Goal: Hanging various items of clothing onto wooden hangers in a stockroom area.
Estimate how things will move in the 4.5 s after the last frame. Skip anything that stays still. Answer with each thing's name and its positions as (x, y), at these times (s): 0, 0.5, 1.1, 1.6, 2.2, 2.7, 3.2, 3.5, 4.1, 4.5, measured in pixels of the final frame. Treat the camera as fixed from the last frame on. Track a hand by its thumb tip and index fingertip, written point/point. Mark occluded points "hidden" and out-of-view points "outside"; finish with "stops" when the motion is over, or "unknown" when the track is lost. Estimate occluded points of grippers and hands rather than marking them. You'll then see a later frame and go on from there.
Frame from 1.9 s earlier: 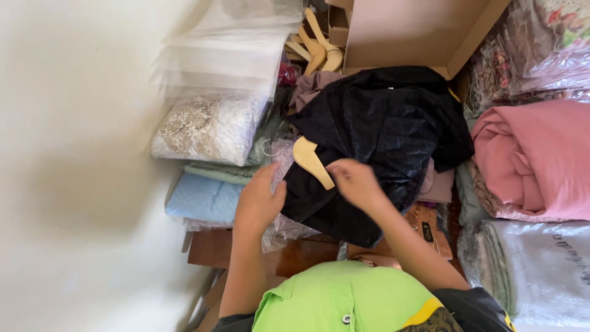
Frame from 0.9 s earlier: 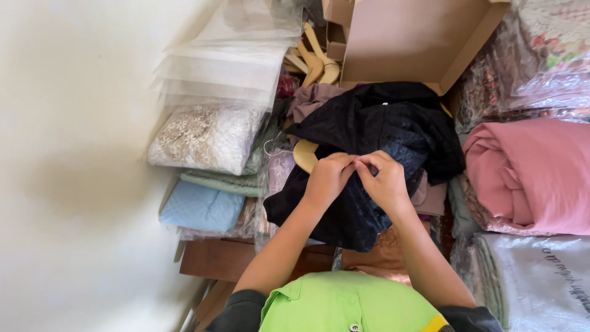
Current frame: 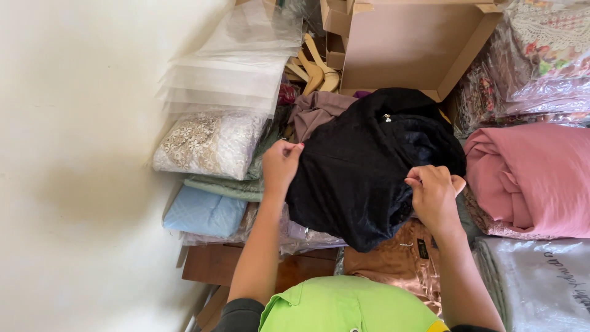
black dress with beaded trim: (373, 164) (376, 158) (391, 151) (412, 178) (389, 163) (363, 142) (361, 125) (381, 135) (369, 162) (379, 157)
wooden hanger: (315, 159) (327, 155) (339, 150) (402, 129) (375, 95) (350, 70) (317, 47) (299, 64) (378, 82) (433, 56)
left hand: (301, 144)/(295, 149) (283, 149)/(281, 140) (294, 137)/(302, 110) (344, 142)/(338, 121) (321, 125)/(310, 102) (300, 114)/(287, 92) (278, 105)/(262, 86) (265, 115)/(255, 92) (310, 126)/(301, 97) (271, 97)/(278, 94)
right hand: (408, 177)/(409, 179) (317, 222)/(326, 194) (402, 203)/(399, 175) (474, 180)/(465, 155) (500, 163)/(527, 152) (439, 169)/(523, 147) (486, 119)/(486, 119) outside/(586, 67) (467, 135)/(482, 117) (506, 147)/(528, 129)

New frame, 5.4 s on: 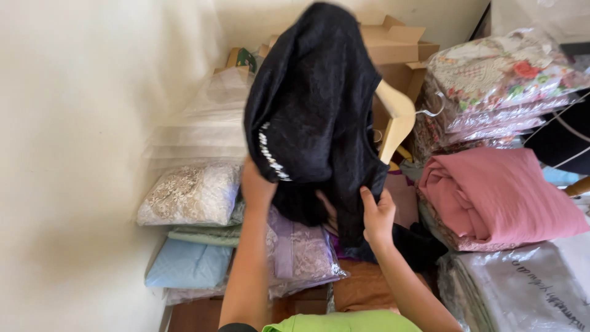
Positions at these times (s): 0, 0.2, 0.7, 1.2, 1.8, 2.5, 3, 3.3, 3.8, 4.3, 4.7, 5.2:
black dress with beaded trim: (313, 124) (305, 151) (302, 184) (297, 180) (282, 175) stops
wooden hanger: (399, 115) (371, 132) (336, 159) stops
copper satin dress: (369, 288) (369, 288) (369, 288) (369, 288) (385, 290) (384, 287) (412, 229) (355, 195) (335, 191) stops
left hand: (277, 162)/(263, 151) (264, 177)/(246, 153) (360, 253)/(376, 236) (385, 255)/(386, 218) (354, 223)/(352, 198) (343, 233)/(347, 226) (337, 226)/(340, 218) (301, 208)/(291, 190) (342, 209)/(343, 196) (339, 203)/(339, 196) (341, 206)/(342, 194) (340, 204)/(337, 187)
right hand: (364, 188)/(363, 185) (351, 195)/(352, 199) (372, 214)/(377, 207) (392, 231)/(392, 226) (380, 277)/(402, 265) (388, 266)/(411, 256) (428, 230)/(430, 224) (385, 185)/(399, 166) (351, 196)/(356, 194) (342, 201)/(341, 199) (340, 200)/(341, 201) (344, 193)/(344, 193)

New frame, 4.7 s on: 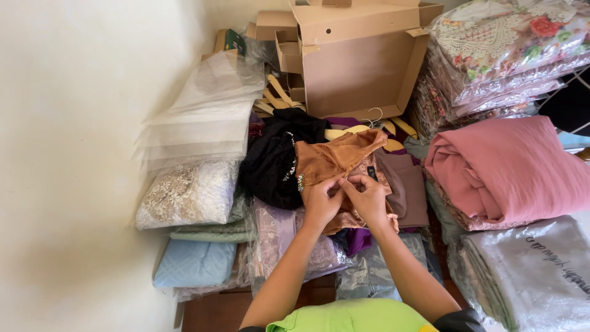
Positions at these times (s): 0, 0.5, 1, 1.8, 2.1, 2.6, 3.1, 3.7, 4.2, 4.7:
copper satin dress: (341, 171) (340, 172) (363, 181) (349, 174) (349, 174) (349, 174) (349, 174) (349, 174) (360, 181) (371, 177)
wooden hanger: hidden hidden hidden (273, 105) (273, 105) (270, 102) (273, 79) (278, 32) (435, 142) (445, 189)
left hand: (345, 187)/(346, 175) (344, 185)/(340, 168) (332, 178)/(325, 167) (280, 133)/(271, 113) (278, 130)/(275, 123) (287, 142)/(274, 129) (284, 145)/(277, 134) (288, 152)/(277, 137) (365, 160)/(354, 136) (318, 109)/(316, 106)
right hand: (344, 182)/(345, 182) (348, 175)/(347, 175) (387, 134)/(384, 140) (284, 135)/(286, 116) (280, 131)/(277, 129) (262, 114)/(263, 110) (252, 100)/(252, 103) (272, 51)/(279, 35) (425, 158)/(425, 156) (440, 205)/(441, 197)

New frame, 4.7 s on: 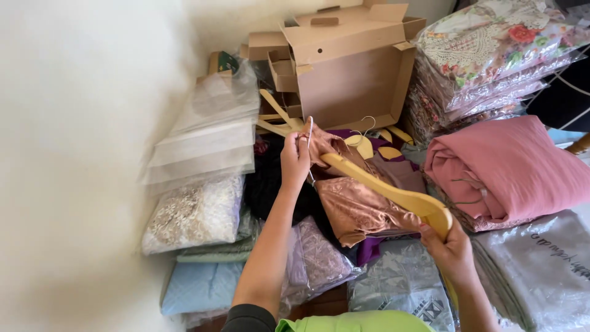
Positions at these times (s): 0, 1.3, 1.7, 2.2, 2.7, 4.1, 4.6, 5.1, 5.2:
copper satin dress: (360, 198) (339, 203) (332, 204) (332, 207) (343, 211) (343, 199) (339, 215) stops
wooden hanger: (429, 210) (399, 176) (353, 158) (345, 170) (340, 178) (404, 140) (373, 171) stops
left hand: (303, 138)/(302, 135) (356, 176)/(354, 163) (311, 169)/(307, 150) (303, 180)/(303, 159) (306, 187)/(311, 166) (288, 212)/(281, 220) (304, 229)/(299, 219) (320, 246)/(306, 217) (319, 248)/(305, 217)
right hand: (426, 226)/(426, 218) (389, 184)/(397, 170) (393, 193)/(421, 166) (408, 202)/(410, 191) (428, 176)/(423, 178) (406, 173)/(412, 170) (346, 221)/(346, 218) (329, 248)/(322, 241) (327, 248)/(324, 241)

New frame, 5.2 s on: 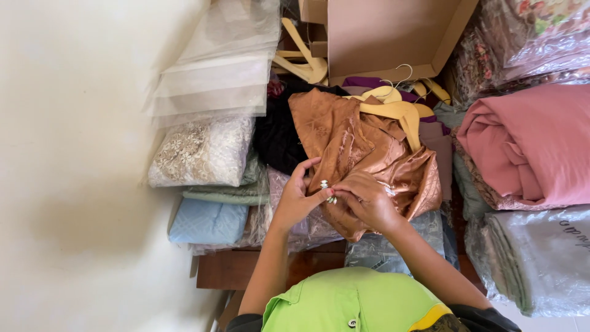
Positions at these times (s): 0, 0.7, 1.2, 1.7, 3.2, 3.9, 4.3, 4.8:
copper satin dress: (361, 161) (362, 160) (359, 171) (360, 175) (377, 199) (413, 144) (349, 111) (298, 130)
wooden hanger: (406, 113) (406, 113) (406, 113) (405, 115) (415, 108) (540, 65) (485, 40) (379, 75)
left hand: (331, 192)/(320, 160) (340, 195)/(329, 158) (335, 215)/(334, 195) (305, 210)/(305, 198) (304, 135)/(294, 113) (361, 186)/(357, 162) (277, 117)/(277, 110) (282, 152)/(274, 135)
right hand: (339, 193)/(338, 185) (344, 190)/(343, 184) (386, 148)/(387, 146) (419, 156)/(431, 144) (450, 160)/(460, 135) (492, 156)/(499, 152) (441, 133)/(452, 133) (366, 139)/(373, 137)

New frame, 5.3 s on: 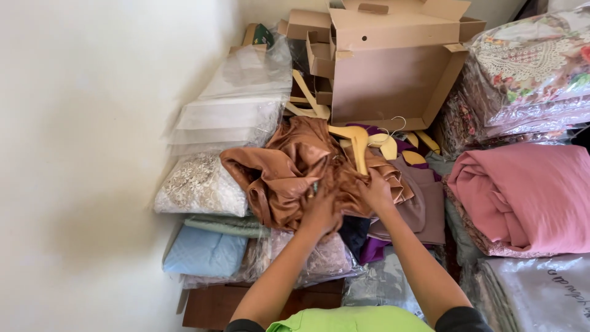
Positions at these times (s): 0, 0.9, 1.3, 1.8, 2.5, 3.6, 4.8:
grey-blue garment in plastic bag: (387, 284) (387, 284) (406, 284) (410, 286) (424, 286) (387, 281) (387, 281)
folded pink garment: (524, 198) (524, 198) (524, 198) (524, 198) (524, 198) (530, 179) (402, 210)
left hand: (342, 213)/(341, 185) (330, 193)/(340, 176) (333, 194)/(343, 174) (336, 199)/(344, 177) (407, 292)/(421, 277) (493, 241)/(483, 216) (436, 303)/(437, 299)
right hand: (359, 180)/(367, 169) (341, 209)/(351, 189) (390, 290)/(395, 277) (400, 274)/(407, 259) (400, 281)/(402, 253) (556, 214)/(579, 190) (402, 228)/(418, 204)

